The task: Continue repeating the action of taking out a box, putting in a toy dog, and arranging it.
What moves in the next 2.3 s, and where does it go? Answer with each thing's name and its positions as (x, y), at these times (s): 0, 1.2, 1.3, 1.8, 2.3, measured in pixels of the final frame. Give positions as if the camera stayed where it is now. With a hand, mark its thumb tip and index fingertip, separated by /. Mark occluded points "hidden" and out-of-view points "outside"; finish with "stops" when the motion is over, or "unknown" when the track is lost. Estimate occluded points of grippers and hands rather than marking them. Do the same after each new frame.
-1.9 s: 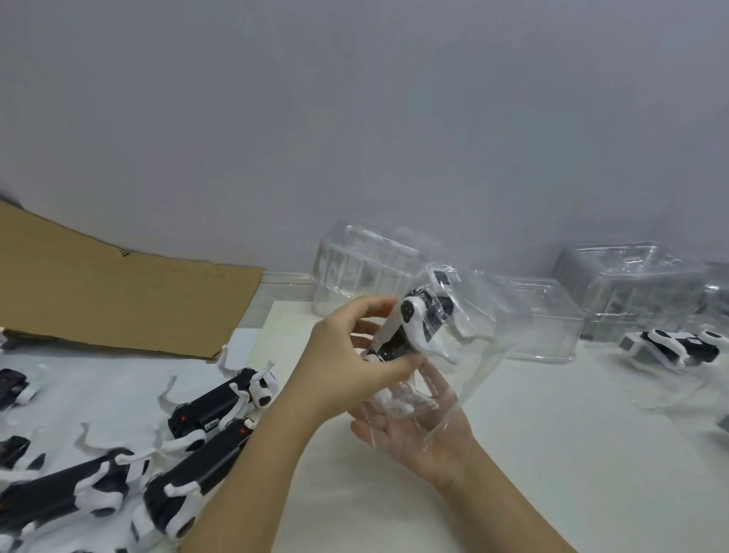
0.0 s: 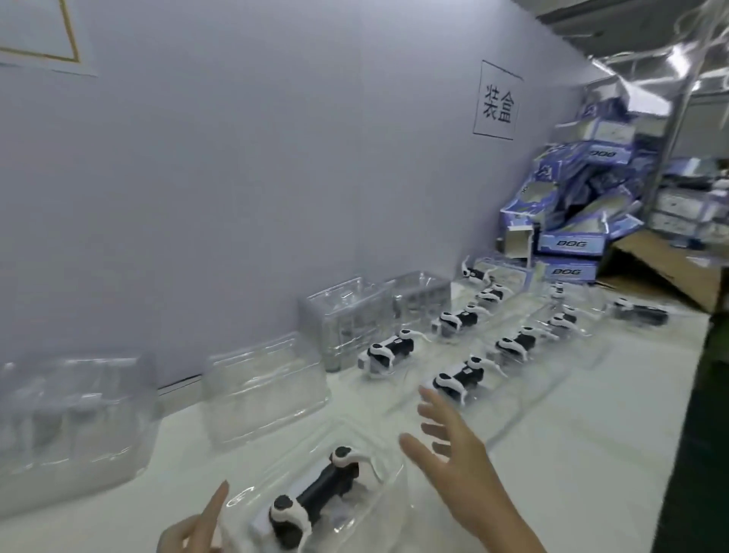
black and white toy dog: (317, 496) (464, 384) (464, 384) (464, 384) hidden
clear plastic tray: (319, 502) (465, 408) (465, 408) (465, 408) hidden
left hand: (255, 486)/(245, 485) (459, 449)/(424, 408) (416, 463)/(395, 425) outside outside
right hand: (395, 438)/(413, 385) (596, 457)/(629, 445) (587, 459)/(614, 440) (240, 442)/(234, 404) (63, 404)/(51, 367)

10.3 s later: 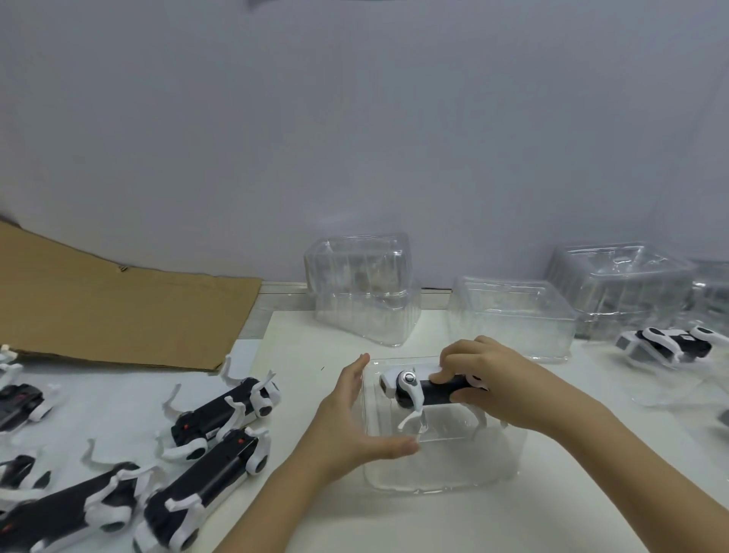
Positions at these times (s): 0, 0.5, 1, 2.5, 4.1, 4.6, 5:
black and white toy dog: (435, 389) (431, 399) (413, 387) (429, 366) hidden outside outside
clear plastic tray: (442, 428) (435, 420) (407, 410) (440, 375) hidden outside outside
left hand: (421, 452)/(374, 351) (416, 473)/(370, 351) (371, 367)/(371, 353) (415, 399)/(424, 336) unknown
right hand: (446, 389)/(428, 378) (446, 390)/(433, 374) (455, 402)/(464, 349) (432, 372)/(402, 388) unknown

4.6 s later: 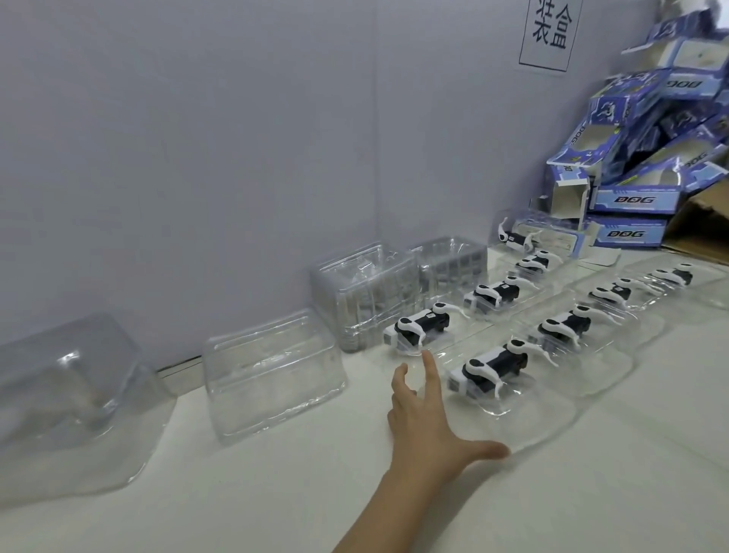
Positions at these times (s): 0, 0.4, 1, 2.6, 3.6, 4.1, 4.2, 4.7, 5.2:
clear plastic tray: (273, 374) (273, 374) (193, 391) (171, 469) hidden hidden hidden outside outside
clear plastic tray: hidden hidden (161, 383) outside hidden hidden hidden outside outside

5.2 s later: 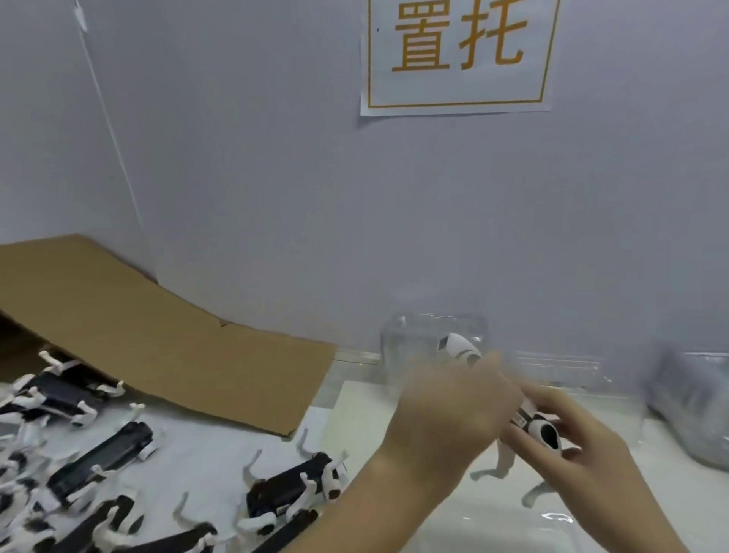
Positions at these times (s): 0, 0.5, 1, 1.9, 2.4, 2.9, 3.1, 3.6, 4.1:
black and white toy dog: (501, 393) (509, 404) (484, 383) (547, 399) (554, 389) (514, 459) (506, 522) outside outside
clear plastic tray: (496, 530) (496, 530) (496, 530) (496, 530) (496, 530) (496, 530) outside outside outside
left hand: (459, 380)/(485, 392) (548, 452)/(517, 386) (475, 389)/(468, 382) (531, 434)/(516, 364) (533, 445)/(529, 381) outside/(452, 466) outside/(441, 482) outside/(435, 476) outside/(410, 452)
right hand: (495, 434)/(502, 387) (511, 442)/(515, 408) (526, 404)/(543, 358) (525, 428)/(540, 395) (553, 394)/(508, 375) (519, 487)/(519, 422) (504, 545)/(496, 504) (473, 548)/(460, 502) (506, 544)/(494, 477)

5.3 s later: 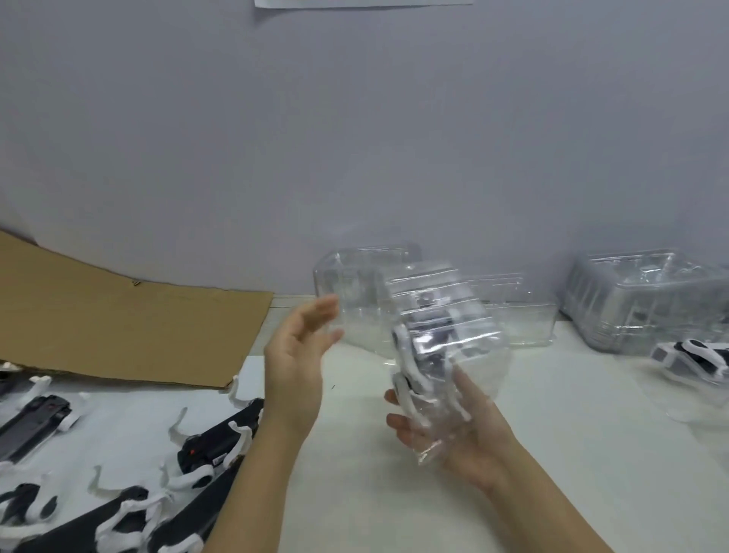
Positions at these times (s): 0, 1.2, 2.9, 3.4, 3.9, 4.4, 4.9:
black and white toy dog: (431, 348) (411, 352) (553, 405) (671, 416) hidden hidden hidden
clear plastic tray: (444, 356) (411, 358) (559, 424) (683, 442) hidden hidden hidden
black and white toy dog: (31, 426) (31, 426) (31, 426) (31, 426) (31, 426) (31, 426) (36, 410)
left hand: (338, 333)/(340, 301) (390, 350)/(374, 339) (434, 417)/(432, 385) unknown
right hand: (434, 361)/(392, 382) (448, 345)/(475, 317) (441, 419)/(456, 356) (594, 411)/(594, 358) unknown

